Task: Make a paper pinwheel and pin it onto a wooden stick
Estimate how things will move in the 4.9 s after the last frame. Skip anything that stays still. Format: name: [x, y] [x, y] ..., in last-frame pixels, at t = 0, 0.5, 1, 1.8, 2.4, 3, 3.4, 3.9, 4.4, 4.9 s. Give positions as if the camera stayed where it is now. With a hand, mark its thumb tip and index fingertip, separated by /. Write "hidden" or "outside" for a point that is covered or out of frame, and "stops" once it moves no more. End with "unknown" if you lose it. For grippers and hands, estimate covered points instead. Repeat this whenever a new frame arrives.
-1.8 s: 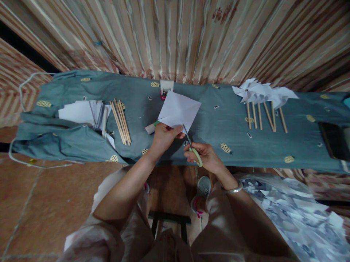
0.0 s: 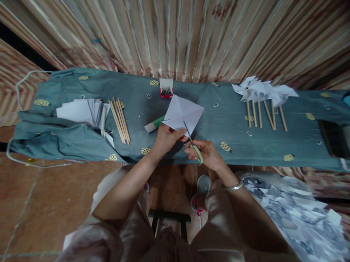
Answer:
white paper square: [183, 115] [183, 115] [183, 115] [195, 134] [202, 133] [209, 122] [189, 125] [175, 109] stops
green-handled scissors: [192, 142] [192, 141] [191, 142] [225, 125] [228, 120] [238, 119] [218, 121] [191, 143] stops
left hand: [189, 130]/[185, 130] [189, 131]/[185, 131] [189, 128]/[184, 129] [191, 140]/[190, 139] [194, 141]/[192, 143] [186, 129]/[187, 132] [183, 121]/[186, 122] [165, 106]/[172, 109] [165, 109]/[173, 111] [165, 110]/[172, 112]
right hand: [182, 151]/[186, 153] [182, 150]/[185, 152] [182, 151]/[185, 153] [211, 128]/[210, 125] [210, 124]/[215, 123] [220, 119]/[225, 118] [203, 120]/[206, 121] [184, 154]/[185, 154] [183, 150]/[184, 153] [183, 150]/[184, 152]

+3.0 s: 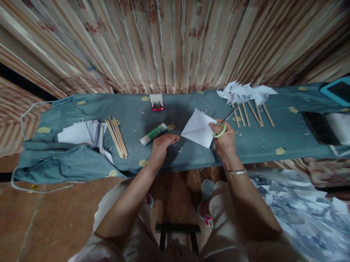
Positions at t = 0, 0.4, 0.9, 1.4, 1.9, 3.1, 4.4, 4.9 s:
white paper square: [199, 128] [181, 133] [166, 121] [167, 122] [167, 122] [170, 124] stops
green-handled scissors: [224, 122] [206, 127] [183, 151] stops
left hand: [178, 138]/[179, 140] [175, 131]/[179, 131] [156, 120]/[164, 121] [157, 123]/[164, 122] [158, 123]/[164, 124] [160, 123]/[167, 126] [161, 126]/[168, 127] [162, 126]/[168, 128]
right hand: [208, 125]/[213, 123] [192, 128]/[197, 128] [177, 162]/[180, 161] [176, 159]/[179, 161] stops

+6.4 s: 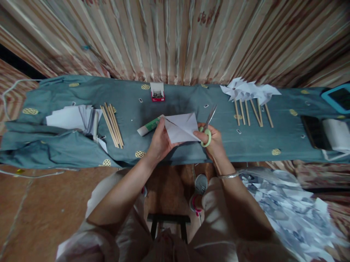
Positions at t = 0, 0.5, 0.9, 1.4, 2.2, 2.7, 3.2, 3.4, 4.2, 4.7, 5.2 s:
white paper square: [182, 128] [176, 120] [165, 114] [168, 115] [167, 116] [169, 117] [171, 118] [172, 119] [172, 119] [172, 119] [175, 123]
green-handled scissors: [207, 127] [197, 129] [185, 145] [183, 144] [183, 144] [183, 143] [183, 143] [184, 143] [184, 143] [184, 142] [206, 136]
left hand: [165, 116]/[181, 121] [170, 121]/[174, 119] [159, 114]/[167, 113] [162, 118]/[170, 116] [162, 118]/[169, 116] [163, 119]/[171, 117] [165, 120]/[173, 119] [166, 122]/[174, 119] [167, 121]/[174, 120] [167, 121]/[174, 120] [169, 124]/[176, 120]
right hand: [192, 132]/[196, 128] [182, 133]/[186, 132] [177, 153]/[181, 155] [175, 154]/[180, 154] [175, 155]/[181, 154] [175, 155]/[181, 154] [175, 153]/[181, 154] [175, 152]/[181, 153] [176, 152]/[181, 153] [175, 152]/[181, 153] [201, 142]/[206, 134]

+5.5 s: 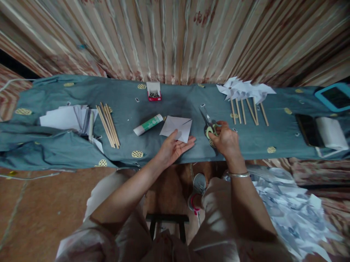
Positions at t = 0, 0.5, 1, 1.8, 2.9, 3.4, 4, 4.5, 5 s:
green and white glue stick: [150, 124] [150, 124] [150, 124] [150, 124] [150, 125] [167, 126] [196, 122] [201, 123] [196, 118]
white glue cap: [138, 131] [138, 131] [138, 131] [138, 131] [140, 131] [154, 134] [163, 137] [154, 130] [146, 125]
left hand: [177, 131]/[187, 132] [174, 140]/[180, 138] [167, 146]/[173, 142] [165, 146]/[170, 142] [148, 131]/[145, 120] [165, 133]/[165, 132] [173, 136]/[173, 136] [154, 129]/[157, 120] [180, 146]/[182, 136]
right hand: [209, 133]/[214, 124] [195, 132]/[188, 129] [183, 147]/[174, 144] [181, 147]/[174, 146] [190, 134]/[183, 129] [174, 136]/[173, 131] [191, 121]/[190, 126] [196, 118]/[191, 123] [181, 121]/[187, 125]

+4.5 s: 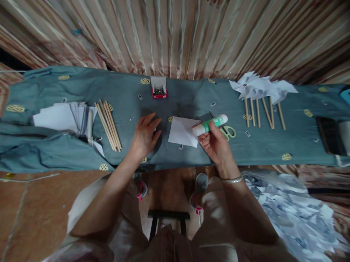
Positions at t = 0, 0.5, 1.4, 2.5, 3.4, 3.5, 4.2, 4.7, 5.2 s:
green and white glue stick: [211, 125] [203, 119] [195, 117] [189, 122] [198, 121] [198, 120] [197, 117] [210, 114] [193, 117]
white glue cap: [159, 133] [150, 126] stops
left hand: [158, 130]/[161, 121] [186, 151]/[189, 139] stops
right hand: [208, 122]/[201, 126] [190, 124]/[196, 128] [183, 123]/[191, 128] [180, 132]/[186, 131] [187, 130]/[192, 129] [188, 130]/[192, 128] [186, 127]/[191, 126] [198, 119]/[199, 123] [183, 126]/[189, 127]

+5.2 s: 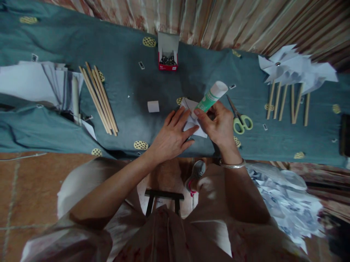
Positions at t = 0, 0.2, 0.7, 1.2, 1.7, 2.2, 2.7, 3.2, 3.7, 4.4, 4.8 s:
green and white glue stick: [209, 100] [210, 99] [211, 104] [205, 103] [239, 96] [241, 108] [234, 108] [222, 113] [217, 114] [209, 117] [200, 118]
white glue cap: [153, 106] [153, 106] [153, 106] [153, 106] [153, 106] [156, 108] [181, 116] [186, 118] [186, 119] [186, 122] [180, 125]
left hand: [193, 142]/[198, 128] [193, 142]/[198, 128] [193, 141]/[198, 129] [192, 141]/[199, 129] [193, 141]/[198, 130] [156, 114]/[162, 96] [183, 121]/[187, 109] [190, 125]/[189, 112] [192, 126]/[189, 112] [189, 125]/[190, 118] [190, 128]/[187, 117]
right hand: [195, 110]/[200, 113] [196, 109]/[201, 111] [197, 115]/[203, 117] [192, 114]/[198, 117] [227, 98]/[221, 107] [241, 106]/[233, 109] [231, 110]/[226, 112] [223, 114]/[217, 114] [218, 115]/[213, 116] [203, 120]/[201, 121] [196, 124]/[194, 121]

